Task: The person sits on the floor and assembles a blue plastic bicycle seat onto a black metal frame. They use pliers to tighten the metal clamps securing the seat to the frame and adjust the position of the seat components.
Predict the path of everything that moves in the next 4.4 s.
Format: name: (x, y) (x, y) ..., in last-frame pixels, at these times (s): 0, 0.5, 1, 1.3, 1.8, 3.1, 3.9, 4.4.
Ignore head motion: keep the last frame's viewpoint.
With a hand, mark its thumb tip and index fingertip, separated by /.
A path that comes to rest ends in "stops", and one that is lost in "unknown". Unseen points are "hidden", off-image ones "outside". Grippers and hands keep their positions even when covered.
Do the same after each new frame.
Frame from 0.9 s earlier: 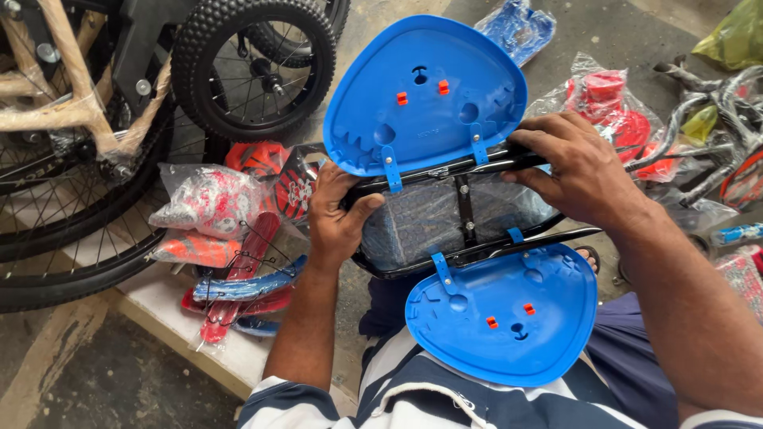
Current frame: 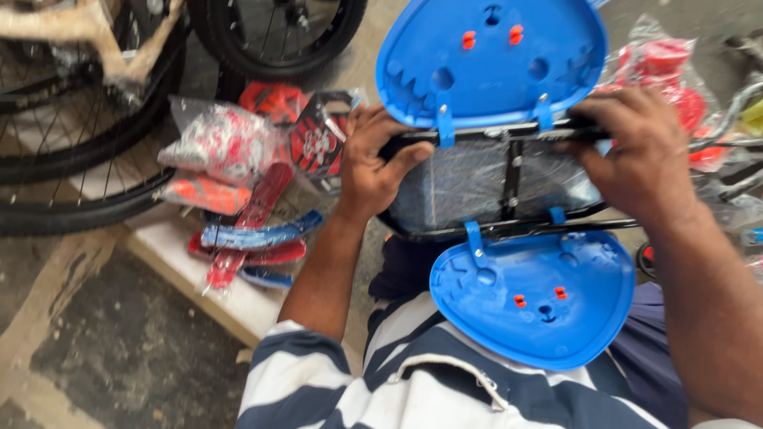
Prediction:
black-framed bicycle seat with blue plastic side guards: (510, 181) (504, 192) (504, 188) (506, 181) (497, 184) (495, 192) (491, 199) (477, 198)
left hand: (433, 152)/(422, 134) (445, 164)/(428, 145) (450, 179)/(424, 136) (446, 169)/(418, 128) (443, 240)/(442, 221) (457, 255)/(459, 240) (442, 250)/(434, 222) (433, 146)/(420, 104)
right hand: (563, 144)/(581, 113) (532, 178)/(534, 181) (539, 182)/(540, 188) (538, 168)/(543, 184) (515, 171)/(536, 185) (525, 192)/(532, 197) (514, 197)/(517, 196) (488, 198)/(497, 198)

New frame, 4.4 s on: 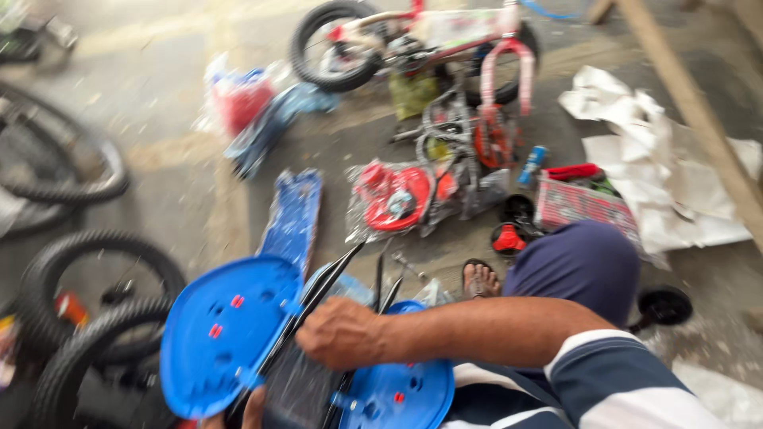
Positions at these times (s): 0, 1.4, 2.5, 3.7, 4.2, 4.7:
black-framed bicycle seat with blue plastic side guards: (316, 355) (264, 343) (282, 335) (288, 333) stops
red-handled pliers: hidden hidden (385, 239) (306, 279) (312, 278) (325, 275)
left hand: (252, 369)/(225, 353) (204, 409)/(191, 421) (258, 375)/(228, 387) (263, 367)/(238, 382) stops
right hand: (318, 350)/(323, 343) (422, 343)/(427, 345) (424, 253)/(393, 241) (341, 260)/(323, 238) (344, 265)/(332, 238) (367, 263)/(352, 233)

